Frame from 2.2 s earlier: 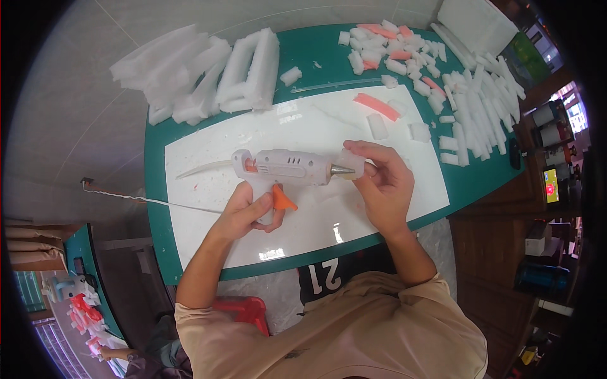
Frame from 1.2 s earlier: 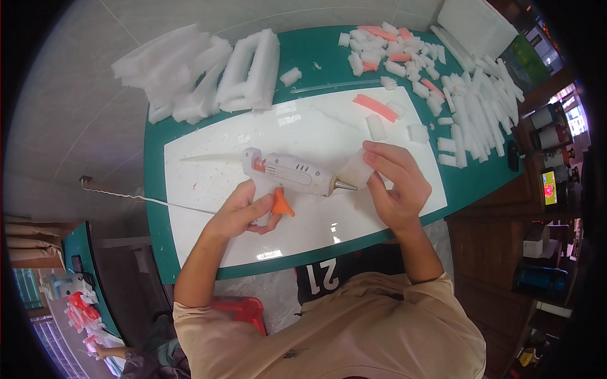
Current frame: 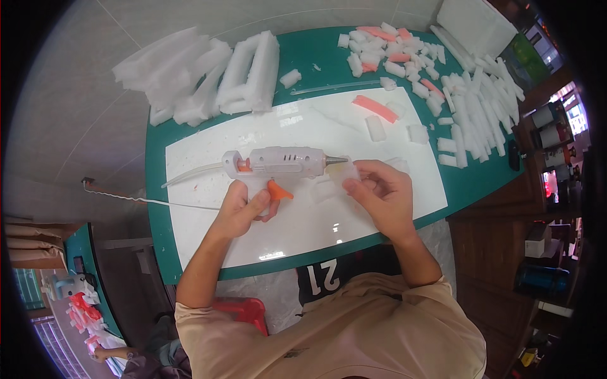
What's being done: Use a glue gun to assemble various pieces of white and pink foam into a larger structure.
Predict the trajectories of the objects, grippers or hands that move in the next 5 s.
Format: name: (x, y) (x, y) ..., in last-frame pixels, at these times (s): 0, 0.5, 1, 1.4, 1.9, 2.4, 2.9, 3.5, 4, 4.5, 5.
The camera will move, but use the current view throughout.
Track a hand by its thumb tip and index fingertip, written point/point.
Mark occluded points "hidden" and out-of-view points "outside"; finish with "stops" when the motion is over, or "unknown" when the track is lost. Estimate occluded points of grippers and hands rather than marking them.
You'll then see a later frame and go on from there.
white hot glue gun with orange trigger: (276, 165) (262, 153) (264, 152) (256, 145) (258, 137) (257, 135) (252, 134) (237, 127) (238, 131) stops
small white foam block: (343, 172) (375, 164) (385, 163) (377, 171) (374, 164) (378, 174) (386, 151) (366, 175) (414, 161) (410, 160) (409, 160)
long white foam strip: (337, 188) (337, 188) (337, 188) (337, 188) (337, 188) (337, 188) (353, 165) (347, 128) stops
left hand: (266, 190)/(278, 191) (253, 184)/(266, 181) (255, 181)/(266, 173) (253, 174)/(261, 170) (255, 165)/(261, 168) (255, 161)/(260, 167) (249, 161)/(256, 156) (236, 153)/(243, 147) (235, 156)/(243, 151) (238, 160)/(245, 153) (239, 160)/(246, 155)
right hand: (346, 188)/(348, 170) (371, 175)/(377, 152) (387, 172)/(393, 151) (381, 180)/(382, 160) (382, 171)/(375, 154) (385, 177)/(380, 163) (396, 154)/(389, 139) (372, 173)/(364, 161) (418, 157)/(413, 151) (413, 159)/(412, 151) (410, 159)/(410, 151)

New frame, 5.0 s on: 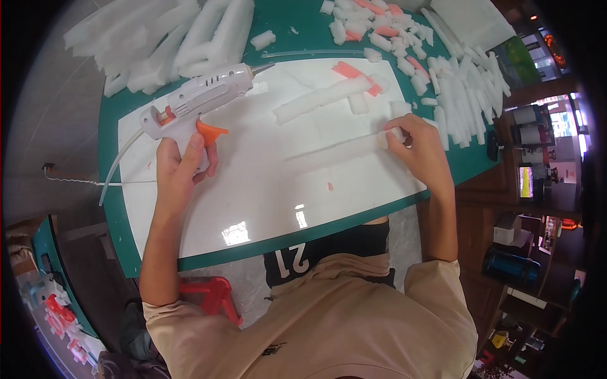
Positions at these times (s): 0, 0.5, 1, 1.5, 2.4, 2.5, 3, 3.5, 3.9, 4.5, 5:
white hot glue gun with orange trigger: (198, 99) (257, 149) (278, 157) (288, 166) (289, 168) (290, 168) (290, 169) (289, 168) (285, 166) (220, 135) (213, 132)
left hand: (197, 131)/(206, 125) (248, 161)/(231, 153) (274, 167)/(244, 159) (276, 182)/(250, 160) (268, 184)/(252, 162) (277, 186)/(250, 162) (277, 186)/(252, 162) (276, 185)/(251, 162) (273, 182)/(248, 161) (233, 148)/(220, 131) (226, 142)/(221, 143)
right hand: (392, 137)/(393, 129) (392, 137)/(390, 130) (390, 138)/(389, 131) (389, 138)/(389, 133) (385, 134)/(385, 130) (384, 133)/(385, 129) (385, 132)/(385, 128) (404, 130)/(393, 112) (408, 144)/(398, 119) (433, 134)/(429, 117) (434, 108)/(432, 96)

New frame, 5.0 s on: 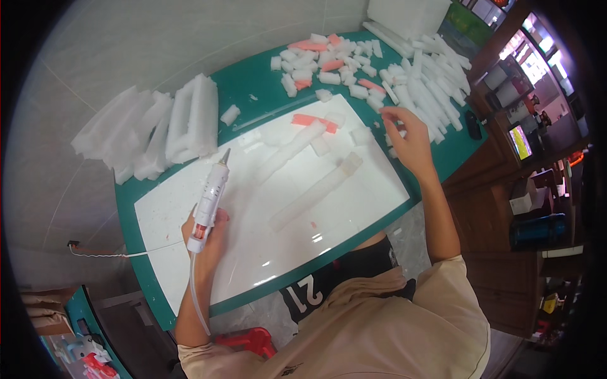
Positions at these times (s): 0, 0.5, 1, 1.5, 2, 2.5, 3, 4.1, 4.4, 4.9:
white hot glue gun with orange trigger: (210, 203) (212, 202) (213, 202) (226, 215) (249, 224) (258, 226) (261, 225) (262, 225) (262, 225) (266, 228)
small white foam block: (358, 92) (358, 92) (359, 92) (326, 138) (287, 187) (289, 189) hidden hidden (293, 188) (295, 184)
left hand: (221, 209)/(219, 210) (224, 212)/(220, 209) (225, 214)/(219, 206) (238, 228)/(233, 213) (249, 238)/(237, 212) (235, 230)/(240, 211) (238, 229)/(239, 209) (235, 228)/(238, 209) (235, 228)/(236, 209) (243, 227)/(242, 213)
right hand: (390, 121)/(385, 110) (387, 96)/(384, 84) (365, 99)/(362, 85) (346, 148)/(339, 123) (312, 195)/(290, 174) (313, 193)/(291, 176) unknown

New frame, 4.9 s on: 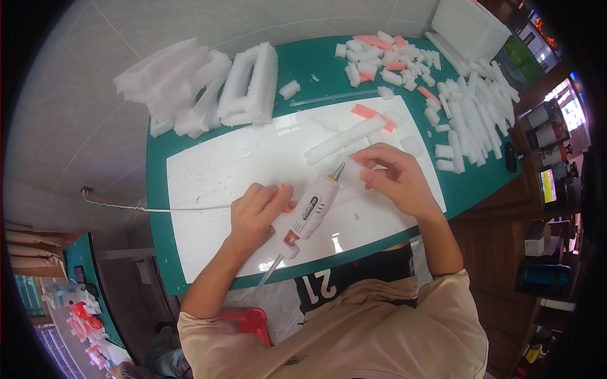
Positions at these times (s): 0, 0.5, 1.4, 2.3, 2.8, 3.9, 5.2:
small white foam block: (354, 171) (352, 172) (366, 177) (378, 159) (364, 166) (356, 178) (356, 178)
right hand: (362, 179)/(355, 161) (358, 179)/(351, 163) (378, 185)/(365, 165) (393, 164)/(369, 154) (375, 177)/(355, 160) (358, 193)/(347, 164) (355, 189)/(346, 165)

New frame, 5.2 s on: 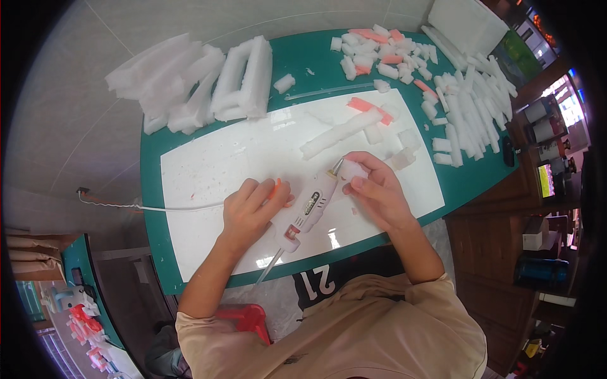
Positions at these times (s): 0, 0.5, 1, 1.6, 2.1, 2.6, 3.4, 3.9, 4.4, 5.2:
left hand: (283, 198)/(284, 186) (283, 198)/(284, 186) (281, 197)/(285, 187) (284, 196)/(283, 186) (284, 197)/(283, 187) (283, 196)/(282, 186) (278, 200)/(284, 186) (280, 203)/(286, 188) (273, 209)/(284, 191) (274, 219)/(284, 205)

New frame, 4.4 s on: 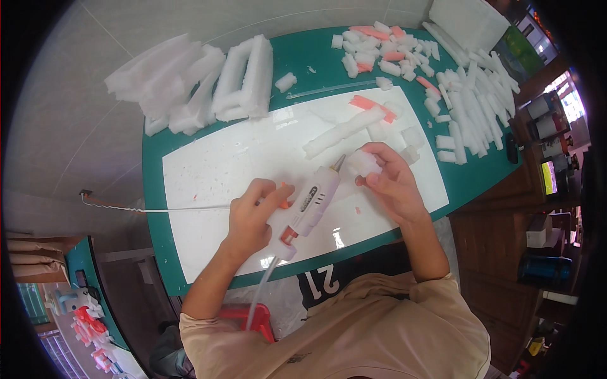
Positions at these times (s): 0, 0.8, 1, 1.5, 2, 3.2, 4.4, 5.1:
white hot glue gun with orange trigger: (306, 206) (310, 215) (309, 214) (298, 193) (268, 158) stops
small white foam block: (363, 165) (361, 169) (361, 169) (374, 164) (335, 194) (329, 197) (326, 201) (326, 201)
left hand: (277, 208)/(287, 191) (278, 219)/(288, 205) (282, 215)/(287, 207) (282, 209)/(285, 181) (261, 179)/(251, 157) (264, 173)/(251, 153) stops
right hand: (367, 180)/(358, 149) (361, 189)/(357, 154) (361, 188)/(356, 153) (374, 185)/(369, 152) (344, 206)/(332, 185) (344, 205)/(327, 189) (341, 208)/(323, 193) (341, 206)/(325, 194)

